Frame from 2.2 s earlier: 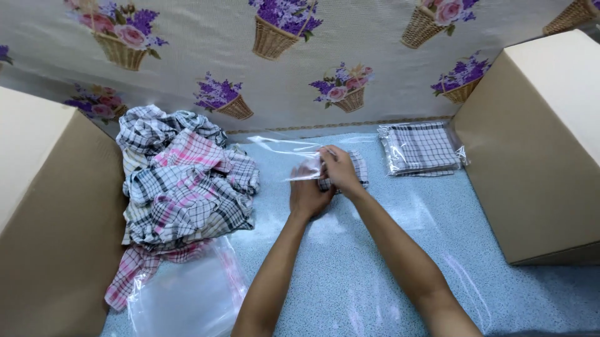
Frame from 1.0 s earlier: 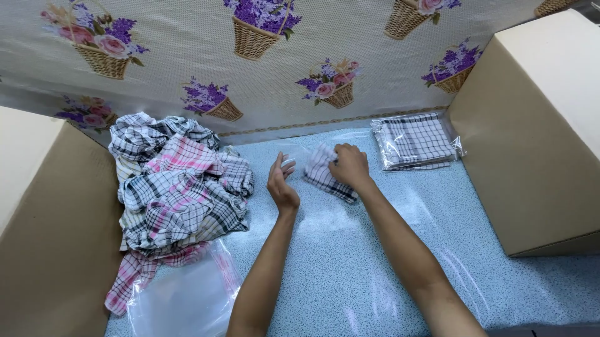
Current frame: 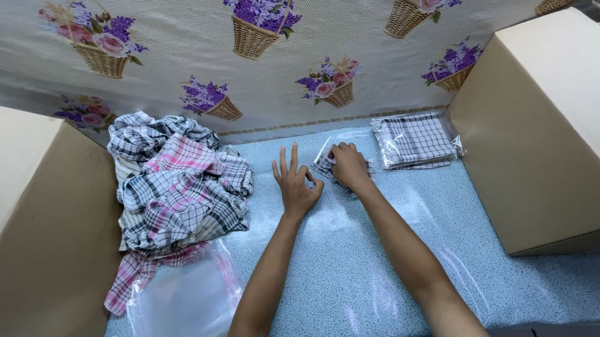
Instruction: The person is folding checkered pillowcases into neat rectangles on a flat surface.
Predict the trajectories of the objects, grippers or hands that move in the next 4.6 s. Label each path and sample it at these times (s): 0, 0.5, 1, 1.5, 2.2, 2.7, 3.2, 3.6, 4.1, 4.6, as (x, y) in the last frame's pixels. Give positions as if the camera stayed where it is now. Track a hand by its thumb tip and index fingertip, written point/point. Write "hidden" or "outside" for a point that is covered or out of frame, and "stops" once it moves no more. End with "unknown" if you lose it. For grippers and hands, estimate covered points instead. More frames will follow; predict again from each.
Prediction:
black-and-white checkered pillowcase: (341, 172) (346, 173) (353, 164) (344, 185) (337, 178) (340, 182) (329, 174) (322, 183) stops
clear plastic bag: (314, 156) (307, 159) (307, 159) (295, 156) (297, 157) (300, 154) (299, 147) (289, 137) (293, 141) (294, 140)
left hand: (314, 180)/(310, 181) (314, 172)/(316, 173) (317, 175)/(312, 170) (310, 168)/(309, 165) (310, 166)/(311, 162) (314, 167)/(313, 163) (307, 163)/(275, 151) (295, 162)/(266, 156) (291, 161)/(274, 155) (297, 161)/(280, 153)
right hand: (337, 164)/(333, 159) (334, 169)/(337, 159) (351, 151)/(355, 140) (331, 180)/(327, 168) (329, 157)/(332, 150) (335, 157)/(334, 146) (326, 146)/(328, 134) (322, 157)/(321, 141) (322, 157)/(324, 147) (321, 150)/(327, 147)

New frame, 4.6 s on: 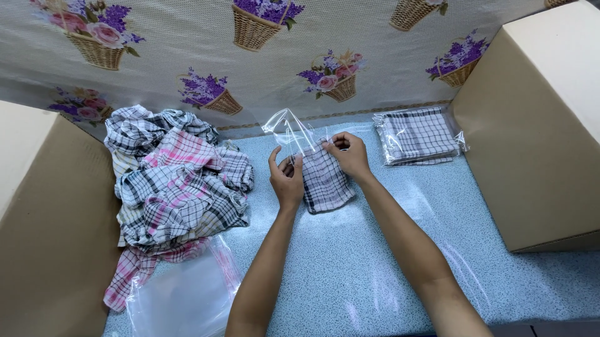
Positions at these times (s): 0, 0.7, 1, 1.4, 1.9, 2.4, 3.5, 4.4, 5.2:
black-and-white checkered pillowcase: (324, 180) (325, 178) (324, 176) (321, 174) (321, 168) (317, 172) (321, 161) (322, 170) (327, 176)
clear plastic bag: (295, 135) (302, 137) (302, 136) (303, 136) (304, 136) (301, 140) (310, 140) (307, 141) (304, 145)
left hand: (299, 156)/(281, 148) (297, 159)/(282, 151) (300, 163)/(281, 152) (289, 158)/(274, 154) (299, 158)/(279, 151) (288, 160)/(270, 157) (295, 159)/(289, 150) (295, 156)/(282, 153) (299, 164)/(288, 154)
right hand: (323, 144)/(329, 142) (326, 143)/(334, 137) (326, 144)/(333, 139) (323, 155)/(325, 138) (326, 156)/(327, 137) (323, 155)/(323, 149) (331, 152)/(333, 133) (336, 167)/(331, 135) (338, 165)/(332, 135)

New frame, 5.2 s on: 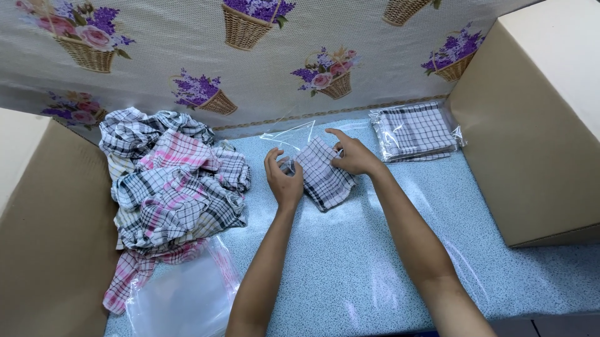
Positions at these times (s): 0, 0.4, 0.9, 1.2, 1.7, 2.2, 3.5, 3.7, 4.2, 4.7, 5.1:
black-and-white checkered pillowcase: (323, 175) (316, 176) (316, 175) (314, 173) (315, 164) (322, 152) (323, 148) (323, 151) (314, 145) (314, 153) (313, 156)
clear plastic bag: (300, 144) (297, 143) (297, 144) (297, 143) (299, 145) (314, 146) (328, 165) (327, 168) (317, 158) stops
left hand: (296, 163)/(284, 153) (286, 161)/(279, 156) (280, 163)/(277, 156) (279, 164)/(278, 158) (294, 162)/(286, 153) (288, 168)/(291, 145) (313, 162)/(303, 141) (311, 157)/(298, 132) (298, 148)/(295, 141) (293, 146)/(289, 134) (287, 141)/(289, 132)
right hand: (335, 164)/(328, 133) (329, 169)/(321, 136) (327, 166)/(320, 134) (327, 167)/(319, 134) (328, 154)/(326, 129) (334, 135)/(335, 122) (330, 141)/(329, 144) (330, 143)/(331, 148) (322, 139)/(324, 126) (317, 145)/(322, 105) (319, 144)/(319, 127)

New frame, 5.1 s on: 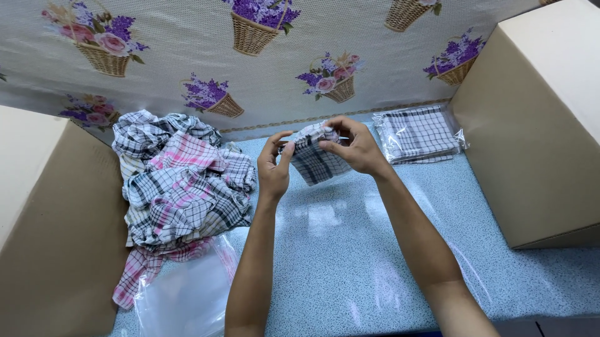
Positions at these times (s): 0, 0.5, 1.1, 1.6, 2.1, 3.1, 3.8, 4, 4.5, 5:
black-and-white checkered pillowcase: (316, 155) (320, 165) (317, 172) (303, 175) (301, 163) (305, 166) (313, 163) (369, 124) (415, 134) (412, 136)
clear plastic bag: (318, 161) (321, 169) (318, 175) (303, 176) (301, 163) (305, 166) (313, 163) (369, 122) (421, 137) (417, 136)
left hand: (290, 142)/(293, 132) (301, 152)/(301, 138) (308, 161)/(296, 135) (293, 148)/(278, 128) (295, 151)/(283, 131) (282, 143)/(273, 132) (281, 140)/(268, 126) (302, 152)/(285, 141) (301, 170)/(300, 164) (301, 171)/(301, 165)
right hand: (321, 144)/(322, 128) (320, 143)/(322, 136) (320, 141)/(323, 139) (314, 153)/(314, 139) (312, 155)/(314, 133) (316, 135)/(326, 109) (324, 139)/(332, 106) (386, 112)/(404, 84) (440, 145)/(484, 119) (406, 153)/(421, 134)

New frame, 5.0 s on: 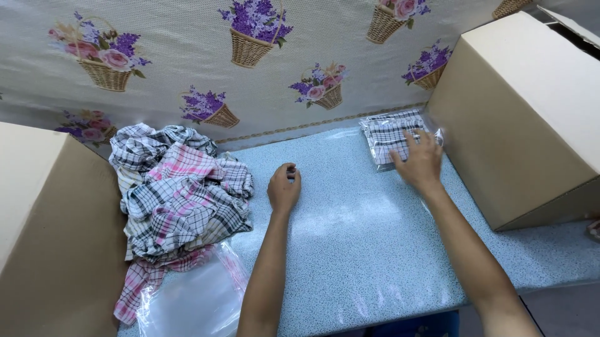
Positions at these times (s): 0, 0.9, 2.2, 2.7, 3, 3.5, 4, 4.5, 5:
clear plastic bag: (399, 136) (388, 126) stops
pink checkered pillowcase: (186, 163) (186, 163) (186, 163) (181, 162) (195, 148) (264, 163) (285, 151) (297, 143) (288, 179)
left hand: (296, 174)/(295, 168) (295, 173)/(294, 168) (292, 171)/(289, 165) (215, 179)/(205, 168) (200, 159)/(200, 148) (263, 146)/(258, 146) (252, 146)/(252, 149) (237, 141)/(240, 143) (320, 162)/(313, 155)
right hand: (391, 151)/(403, 133) (370, 130)/(382, 120) (325, 165)/(326, 163) (328, 161)/(329, 160) (329, 159)/(330, 159) (288, 176)/(292, 147) (311, 139)/(312, 139) (352, 113)/(353, 100) (307, 149)/(310, 136)

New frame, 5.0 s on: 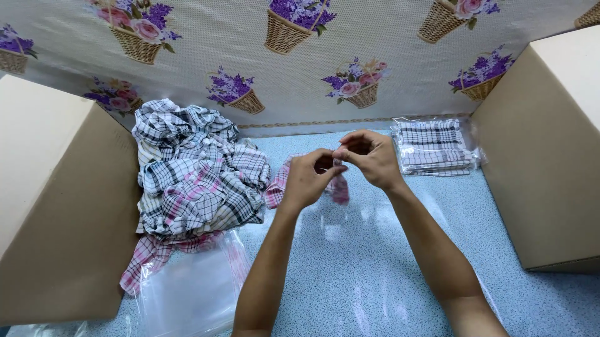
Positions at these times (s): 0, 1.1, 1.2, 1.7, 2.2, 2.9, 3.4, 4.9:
pink checkered pillowcase: (309, 183) (337, 178) (338, 172) (340, 160) (341, 169) (338, 199) (334, 194) (334, 194)
left hand: (347, 169)/(340, 160) (331, 157)/(335, 153) (319, 151)/(323, 146) (279, 148)/(272, 143) (257, 137)/(254, 133) (300, 163)/(298, 153) (318, 172)/(301, 157) (320, 171)/(302, 158)
right hand: (335, 152)/(340, 139) (368, 138)/(365, 139) (380, 129)/(378, 131) (440, 113)/(444, 95) (445, 104)/(455, 107) (368, 152)/(368, 138) (348, 166)/(365, 142) (351, 162)/(369, 140)

